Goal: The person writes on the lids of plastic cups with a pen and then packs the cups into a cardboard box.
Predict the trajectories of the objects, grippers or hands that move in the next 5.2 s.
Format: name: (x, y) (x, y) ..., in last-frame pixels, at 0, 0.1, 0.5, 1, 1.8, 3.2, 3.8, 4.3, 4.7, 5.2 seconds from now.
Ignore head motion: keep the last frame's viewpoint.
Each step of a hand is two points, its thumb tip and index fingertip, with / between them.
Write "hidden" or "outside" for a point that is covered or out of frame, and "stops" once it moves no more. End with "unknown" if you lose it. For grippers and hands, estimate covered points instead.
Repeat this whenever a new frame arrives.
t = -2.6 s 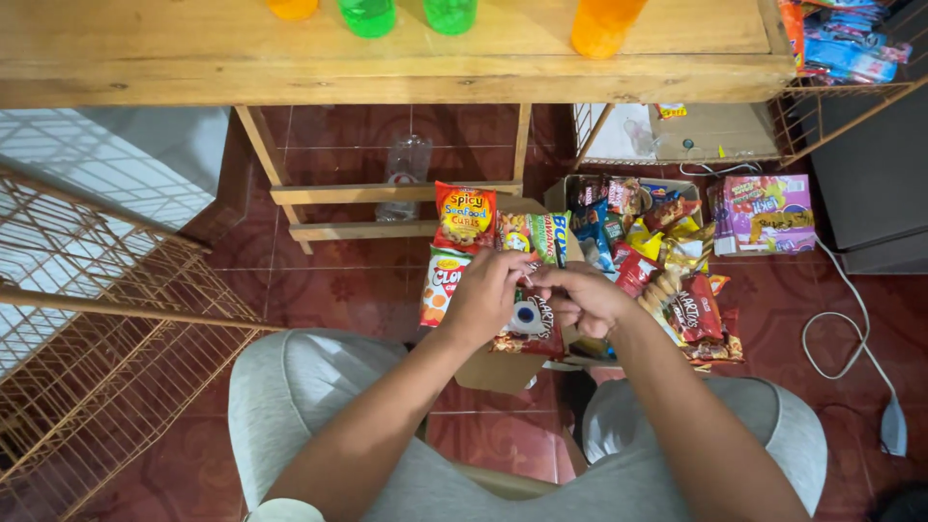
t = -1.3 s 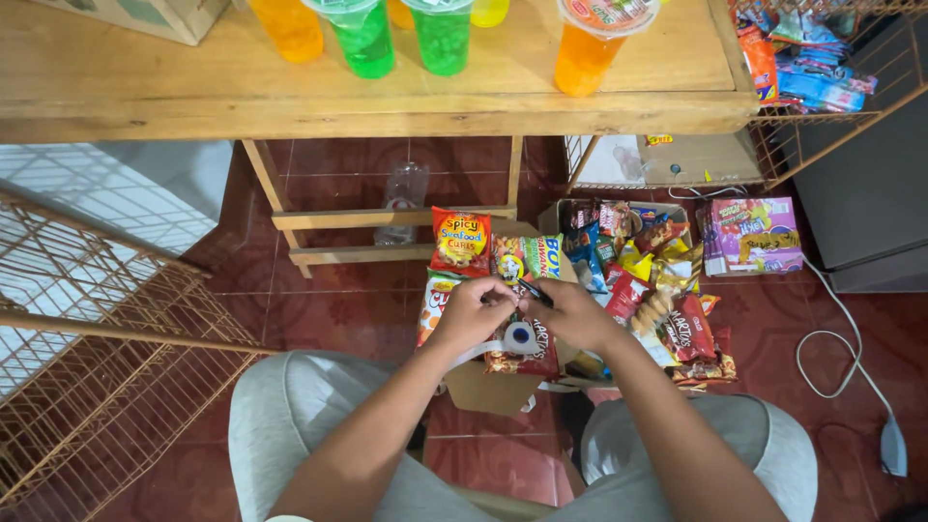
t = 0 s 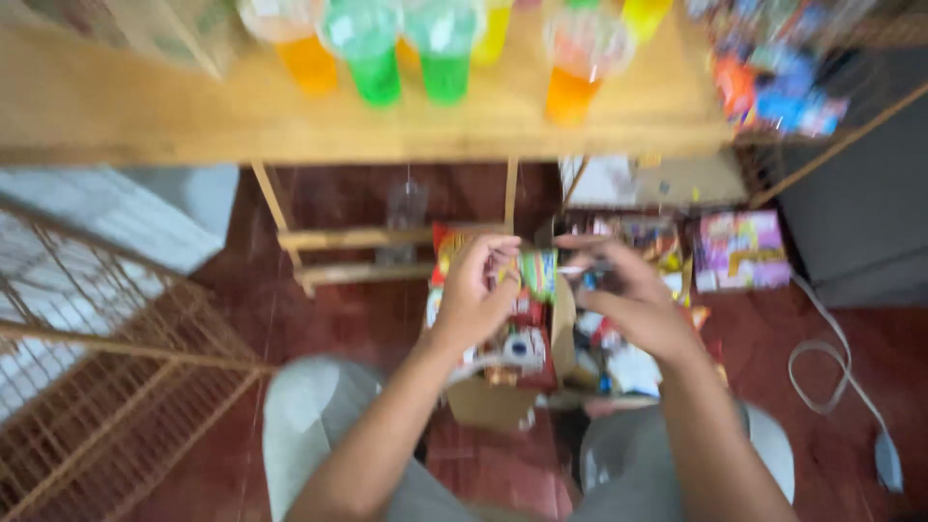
orange jelly cup: (580, 68) (580, 68) (565, 102) (516, 305) (503, 318) (507, 311) (512, 312) (514, 317) (518, 335) (536, 345)
black pen: (577, 262) (704, 203) (673, 78) (566, 298) (520, 318) (545, 310) (547, 312) (555, 311) (589, 346) (632, 398)
small white sticker: hidden (629, 200) (617, 64) (527, 310) (501, 328) (505, 327) (509, 325) (513, 330) (513, 347) (526, 353)
left hand: (510, 267)/(516, 240) (538, 227)/(529, 180) (601, 130)/(548, 84) (537, 323)/(518, 273) (525, 350)/(521, 311) (514, 331)/(513, 289) (518, 333)/(517, 290) (534, 339)/(525, 294) (542, 369)/(535, 311) (562, 382)/(560, 323)
right hand: (582, 296)/(570, 255) (644, 237)/(657, 210) (623, 111)/(632, 73) (541, 306)/(544, 309) (514, 334)/(524, 320) (507, 328)/(534, 305) (509, 326)/(538, 301) (523, 311)/(544, 306) (582, 321)/(560, 329) (557, 360)/(587, 370)

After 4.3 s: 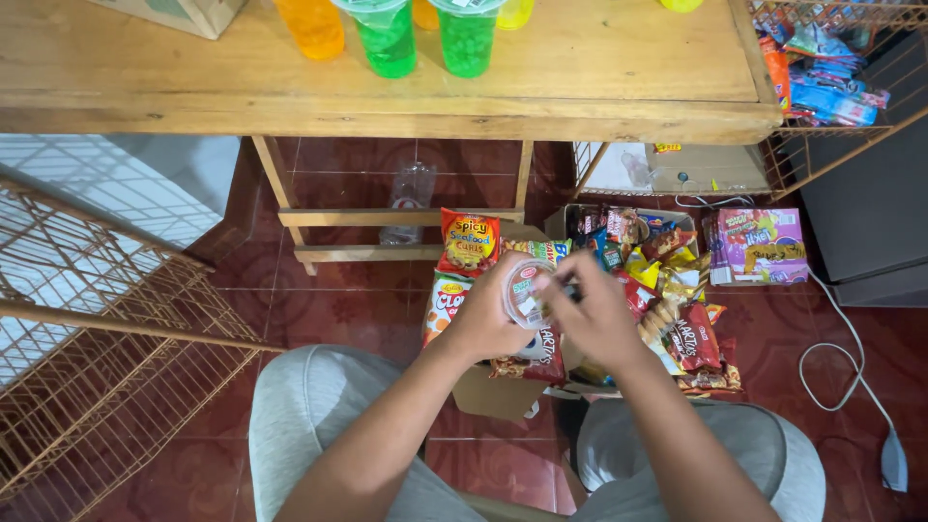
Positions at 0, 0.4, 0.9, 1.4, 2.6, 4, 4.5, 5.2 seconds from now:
orange jelly cup: (529, 293) (534, 312) (556, 323) (562, 333) (563, 258) (512, 74) stops
yellow jelly cup: (682, 4) (682, 4) (682, 4) (682, 4) (682, 4) outside (776, 6) (639, 68)
black pen: (570, 289) (607, 325) (653, 381) (646, 388) (613, 306) outside outside (566, 329)
small white sticker: (528, 306) (528, 323) (544, 330) (549, 343) (551, 267) outside stops
left hand: (547, 316)/(539, 270) (555, 348)/(550, 288) (577, 361)/(578, 300) (580, 371)/(578, 308) (607, 300)/(553, 226) (766, 17)/outside (734, 121)/outside (520, 330)/(522, 315)
right hand: (536, 288)/(559, 284) (601, 299)/(577, 307) (574, 339)/(606, 350) (572, 348)/(611, 362) (565, 318)/(570, 262) outside (799, 17)/(786, 32) (559, 345)/(566, 336)

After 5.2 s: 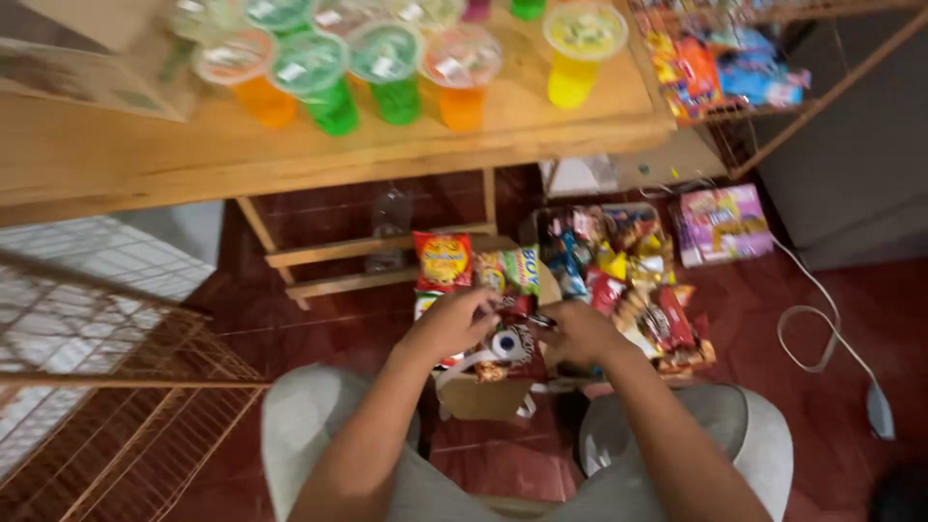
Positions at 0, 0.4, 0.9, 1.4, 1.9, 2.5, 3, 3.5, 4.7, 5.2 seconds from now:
black pen: (539, 320) (503, 354) (506, 339) (529, 318) (526, 315) (512, 316) (511, 317) (515, 315) (523, 326) (508, 353)
white label sticker roll: (506, 344) (490, 347) (487, 342) (496, 328) (491, 322) (493, 315) (494, 314) (495, 309) (497, 327) (490, 342)
left hand: (496, 323)/(496, 310) (483, 370)/(490, 348) (479, 354)/(488, 336) (491, 346)/(494, 320) (492, 341)/(492, 313) (490, 317)/(483, 315) (489, 317)/(484, 312) (487, 319)/(483, 313) (497, 342)/(501, 338) (465, 326)/(458, 322)
right hand: (535, 335)/(540, 327) (504, 380)/(499, 350) (504, 356)/(505, 340) (509, 340)/(507, 343) (505, 340)/(499, 338) (503, 334)/(509, 315) (501, 333)/(508, 315) (501, 336)/(509, 315) (513, 345)/(505, 336) (510, 367)/(502, 351)

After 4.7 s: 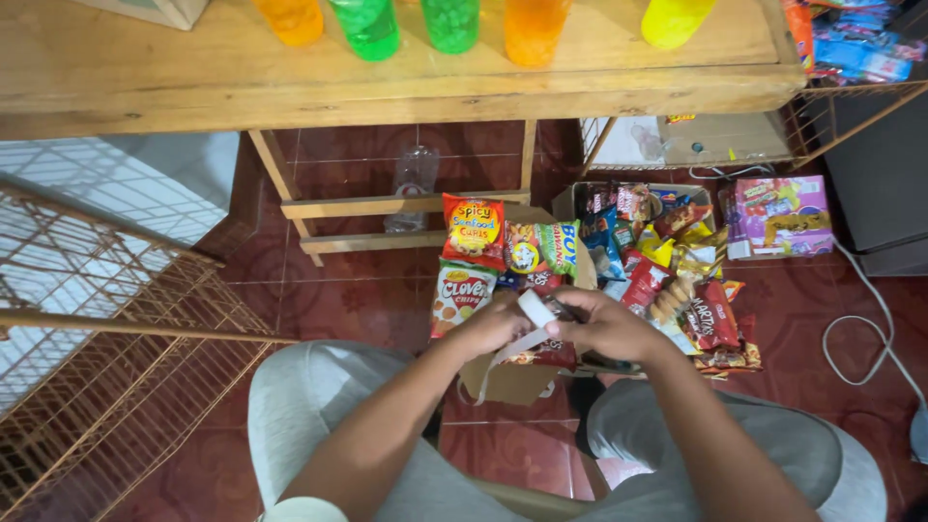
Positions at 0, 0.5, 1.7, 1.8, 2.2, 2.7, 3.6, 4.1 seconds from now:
yellow jelly cup: (676, 22) (676, 22) (676, 22) (676, 22) (676, 22) outside (548, 330) (521, 337)
black pen: (563, 309) (541, 334) (580, 284) (581, 285) (620, 247) outside (603, 309) (562, 320)
white label sticker roll: (535, 309) (526, 326) (533, 331) (533, 331) (533, 331) (533, 331) hidden hidden
small white sticker: hidden hidden (547, 304) (548, 305) (583, 223) outside (559, 324) (528, 340)
left hand: (528, 318)/(532, 313) (494, 297)/(487, 292) (535, 308)/(543, 302) (538, 308)/(542, 296) (548, 265)/(548, 239) (802, 4)/outside (576, 339)/(568, 292) (560, 353)/(549, 304)
right hand: (550, 330)/(540, 317) (542, 350)/(534, 331) (559, 300)/(555, 301) (558, 302)/(554, 303) (601, 278)/(591, 244) outside (574, 320)/(578, 317) (538, 339)/(545, 326)

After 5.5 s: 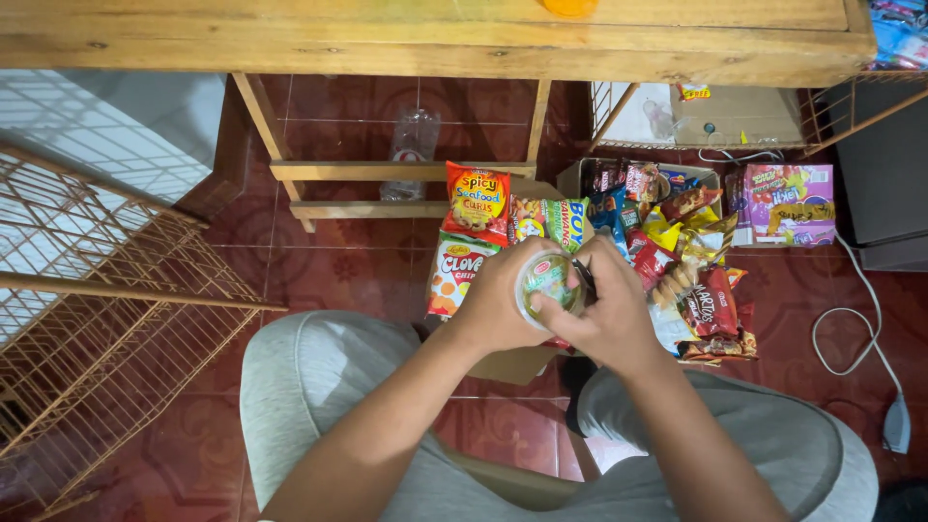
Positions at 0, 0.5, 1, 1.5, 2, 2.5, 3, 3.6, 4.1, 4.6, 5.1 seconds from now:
yellow jelly cup: (548, 289) (552, 292) (554, 314) (546, 331) (550, 342) (550, 344) (572, 327) (711, 217) outside stops
black pen: (584, 277) (590, 275) (694, 291) (662, 389) (651, 388) (651, 389) (671, 298) (715, 229) outside (634, 147) (529, 256)
small white sticker: hidden (545, 305) (541, 325) (534, 338) (542, 349) (539, 350) (556, 332) (674, 215) outside stops
left hand: (570, 319)/(559, 259) (574, 323)/(562, 260) (573, 342)/(573, 283) (576, 369)/(588, 315) (577, 373)/(588, 323) (576, 370)/(582, 323) (584, 363)/(591, 291) (673, 248)/(609, 159) (733, 124)/outside (545, 268)/(558, 250) (532, 268)/(540, 254)
right hand: (539, 296)/(578, 282) (563, 281)/(579, 282) (677, 275)/(632, 280) (566, 350)/(604, 354) (564, 344)/(605, 364) (558, 344)/(597, 365) (635, 277)/(628, 266) (632, 244)/(665, 172) outside (563, 274)/(564, 287) (548, 271)/(547, 269)

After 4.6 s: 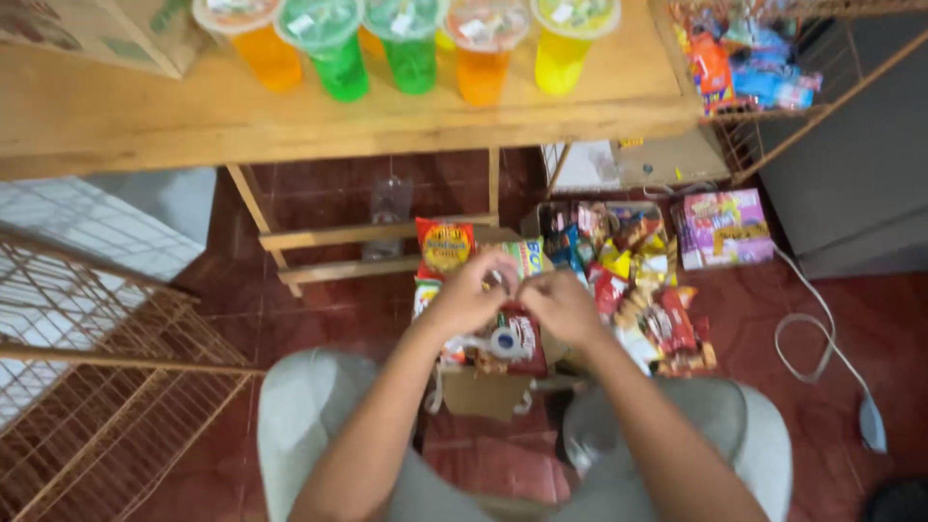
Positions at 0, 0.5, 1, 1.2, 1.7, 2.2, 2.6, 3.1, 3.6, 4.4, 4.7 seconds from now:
black pen: (560, 176) (493, 279) (513, 264) (522, 255) (526, 269) hidden hidden hidden hidden hidden hidden
left hand: (506, 286)/(515, 269) (495, 288)/(501, 275) (494, 265)/(498, 251) (502, 256)/(506, 238) (501, 263)/(501, 252) (470, 283)/(467, 283) (470, 285)/(469, 290) (452, 275)/(450, 272) (438, 268)/(434, 246) (493, 255)/(487, 238) (501, 242)/(501, 221)
right hand: (524, 291)/(527, 305) (511, 290)/(510, 290) (532, 281)/(522, 265) (547, 275)/(537, 257) (544, 288)/(543, 275) (542, 289)/(546, 276) (530, 299)/(534, 290) (530, 305)/(526, 286) (532, 310)/(532, 293) (507, 285)/(510, 256) (499, 276)/(504, 237)

